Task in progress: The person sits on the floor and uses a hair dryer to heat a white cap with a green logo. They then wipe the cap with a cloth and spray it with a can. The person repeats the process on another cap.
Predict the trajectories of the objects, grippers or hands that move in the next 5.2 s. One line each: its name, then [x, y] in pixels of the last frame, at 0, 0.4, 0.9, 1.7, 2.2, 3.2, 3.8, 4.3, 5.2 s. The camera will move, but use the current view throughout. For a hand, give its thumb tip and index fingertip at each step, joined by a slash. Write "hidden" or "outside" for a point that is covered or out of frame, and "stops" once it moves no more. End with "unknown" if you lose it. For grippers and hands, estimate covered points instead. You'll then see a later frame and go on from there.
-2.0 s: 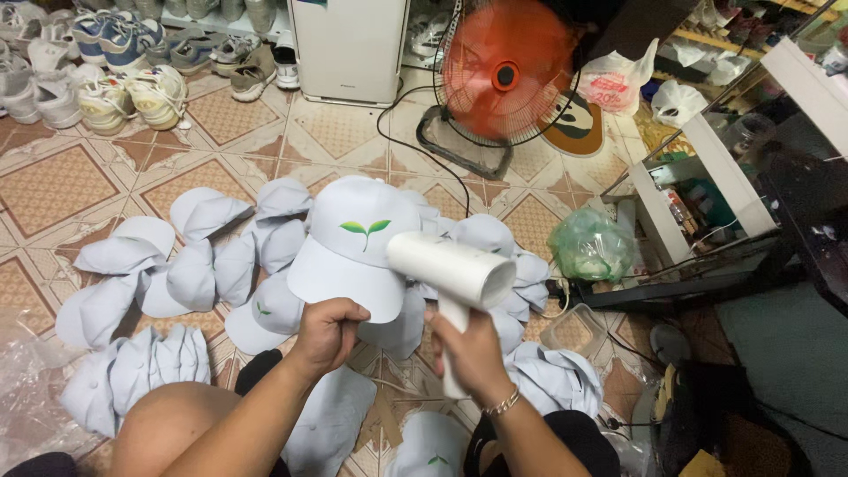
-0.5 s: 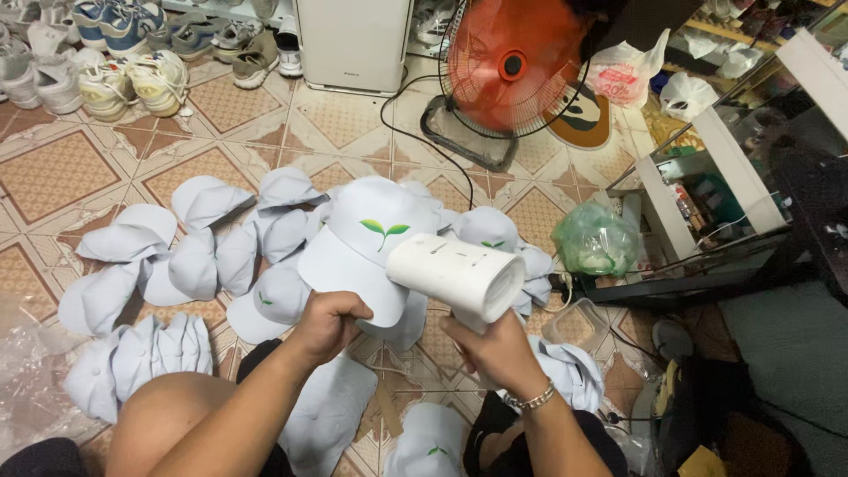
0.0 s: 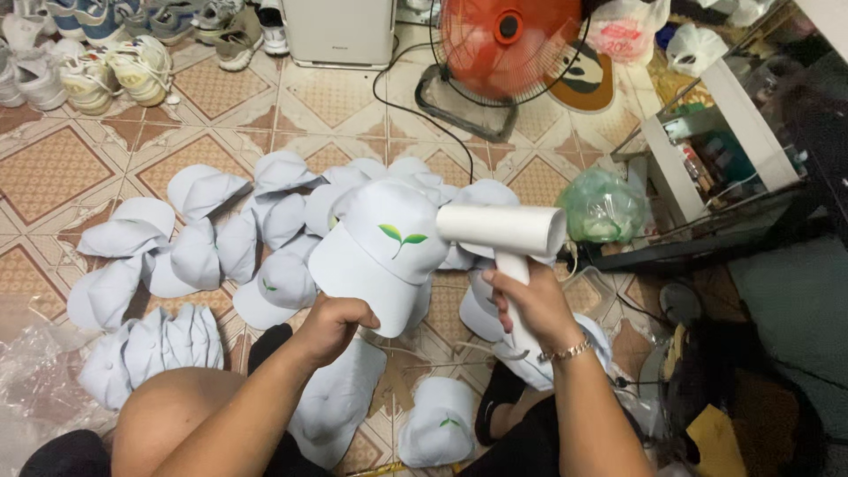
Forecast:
white cap with green sprout logo: [380, 252] [381, 256] [375, 258] [379, 259] [370, 256] [348, 231] [368, 230] [403, 240] [382, 235]
white hair dryer: [505, 242] [493, 240] [477, 251] [506, 233] [487, 248] [449, 256] [496, 239] [549, 218] [521, 223]
left hand: [368, 318]/[375, 308] [370, 320]/[377, 305] [370, 322]/[374, 322] [361, 332]/[356, 338] [352, 321]/[355, 323] [355, 298]/[366, 279] [367, 309]/[367, 312] [358, 312]/[377, 277] [349, 289]/[355, 252]
right hand: [479, 280]/[489, 277] [472, 278]/[480, 278] [464, 284]/[472, 279] [487, 277]/[496, 266] [478, 283]/[487, 273] [429, 290]/[436, 287] [467, 273]/[479, 267] [519, 244]/[516, 240] [505, 252]/[510, 246]

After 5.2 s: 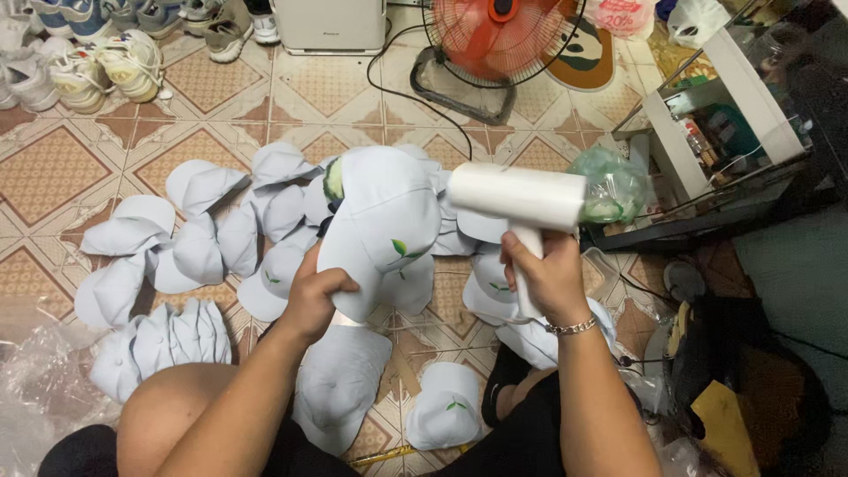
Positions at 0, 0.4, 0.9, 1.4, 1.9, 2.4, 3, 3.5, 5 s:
white cap with green sprout logo: [378, 225] [381, 232] [382, 238] [373, 243] [373, 247] stops
white hair dryer: [518, 209] [490, 230] [502, 225] [476, 242] [465, 228] [443, 248] [487, 237] [453, 243] [454, 232]
green watermelon-patterned ball: [335, 182] [343, 185] [341, 192] [335, 201] [319, 212] [319, 213] [334, 199] [322, 215] [314, 219]
left hand: [347, 281]/[352, 243] [348, 287]/[354, 249] [349, 294]/[352, 251] [353, 295]/[364, 260] [360, 293]/[365, 263] [358, 296]/[365, 268] [342, 300]/[356, 258] [359, 299]/[365, 271] [360, 303]/[366, 274]
right hand: [502, 239]/[507, 233] [489, 262]/[492, 252] [491, 260]/[496, 252] [473, 272]/[481, 264] [450, 265]/[461, 261] [439, 275]/[449, 265] [486, 270]/[493, 260] [450, 273]/[459, 261] [444, 271]/[454, 261]

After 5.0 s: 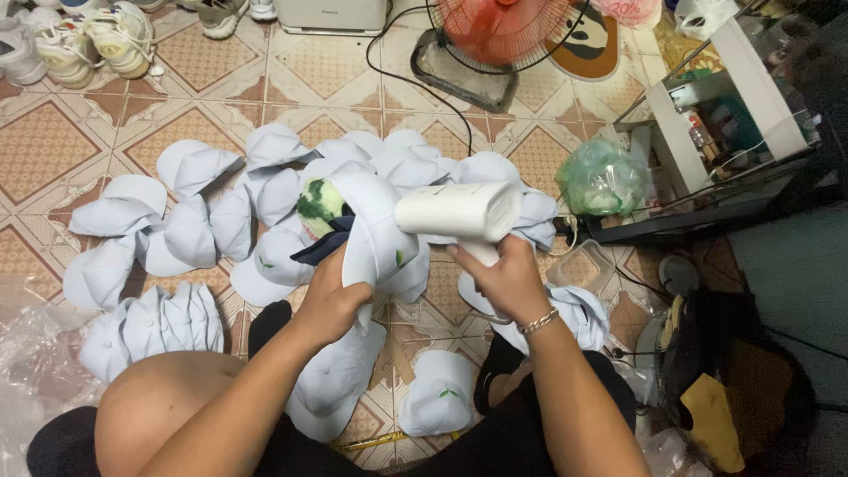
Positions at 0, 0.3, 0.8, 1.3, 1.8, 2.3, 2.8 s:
white cap with green sprout logo: [375, 236] [374, 237] [371, 234] [377, 236] [386, 244] [392, 228] [392, 232]
white hair dryer: [461, 221] [473, 216] [475, 236] [493, 219] [538, 196] [507, 205] [501, 210]
green watermelon-patterned ball: [321, 204] [325, 199] [323, 192] [329, 188] hidden hidden hidden
left hand: [366, 291]/[372, 262] [362, 286]/[367, 252] [350, 291]/[367, 250] [347, 296]/[362, 249] [327, 260]/[361, 228] [336, 264]/[363, 227] [386, 282]/[395, 271]
right hand: [450, 261]/[460, 250] [465, 255]/[473, 256] [479, 260]/[483, 256] [487, 256]/[491, 249] [506, 218]/[512, 222] [475, 220]/[473, 222] [469, 220]/[466, 225]

